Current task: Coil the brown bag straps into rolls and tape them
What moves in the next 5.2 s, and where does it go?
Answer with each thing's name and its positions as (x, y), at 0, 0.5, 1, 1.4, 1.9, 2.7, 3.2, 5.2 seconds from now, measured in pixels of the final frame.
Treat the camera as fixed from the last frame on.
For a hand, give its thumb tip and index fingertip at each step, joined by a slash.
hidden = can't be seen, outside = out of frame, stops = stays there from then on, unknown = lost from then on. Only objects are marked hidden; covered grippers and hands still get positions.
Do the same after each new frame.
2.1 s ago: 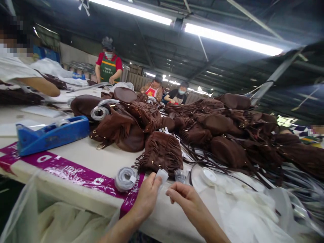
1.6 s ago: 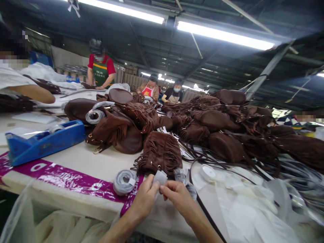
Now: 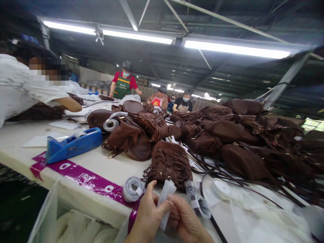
brown fringed bag: (170, 163) (170, 163) (170, 163) (170, 163) (170, 163) (170, 163) (170, 163) (94, 95)
small white protective sleeve: (166, 201) (169, 206) (171, 206) (164, 202) (172, 204) (174, 206) (163, 206) (112, 103)
left hand: (168, 201)/(156, 181) (164, 192)/(162, 199) (163, 202)/(170, 195) (156, 194)/(151, 181) (158, 202)/(162, 200) (159, 201)/(164, 204) (157, 207)/(160, 206) (119, 99)/(117, 99)
right hand: (169, 195)/(171, 204) (170, 196)/(168, 202) (168, 195)/(164, 196) (166, 193)/(167, 201) (171, 195)/(167, 199) (173, 195)/(170, 199) (161, 198)/(163, 195) unknown

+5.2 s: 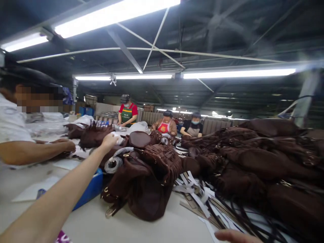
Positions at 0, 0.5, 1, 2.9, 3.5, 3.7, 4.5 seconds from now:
brown fringed bag: (165, 161) (170, 161) (189, 162) (182, 217) (182, 199) (180, 191) (186, 210)
left hand: (123, 134)/(122, 134) (167, 147)/(170, 149) (191, 141)/(191, 138) (175, 193)/(182, 190) (184, 178)/(189, 179) (178, 187)/(191, 188) outside

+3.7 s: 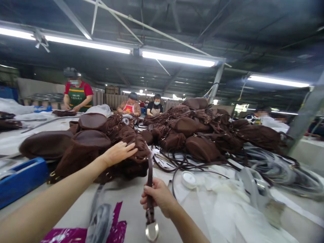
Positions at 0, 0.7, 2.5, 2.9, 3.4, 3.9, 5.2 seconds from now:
brown fringed bag: (131, 155) (134, 167) stops
white tape roll: (189, 180) (189, 180) (189, 180) (189, 180) (187, 184) (197, 192) (196, 193)
thin white tissue strip: hidden hidden (200, 204) (210, 185) hidden hidden hidden
left hand: (127, 152)/(138, 151) (148, 200)/(144, 207) (176, 191)/(184, 181) (171, 202)/(181, 194) (188, 200)/(186, 177) (196, 210)/(193, 185) (167, 178)/(171, 177)
right hand: (141, 186)/(145, 187) (181, 193)/(179, 194) (204, 198)/(202, 200) (218, 175)/(216, 178) (219, 208)/(213, 199) (209, 190)/(201, 182) (217, 193)/(208, 189)

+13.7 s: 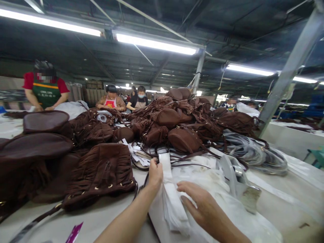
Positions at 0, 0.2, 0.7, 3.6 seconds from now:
left hand: (161, 165)/(160, 159) (162, 180)/(170, 173) (167, 204)/(177, 209) unknown
right hand: (186, 202)/(177, 194) (183, 219)/(171, 210) (183, 219)/(175, 220) unknown

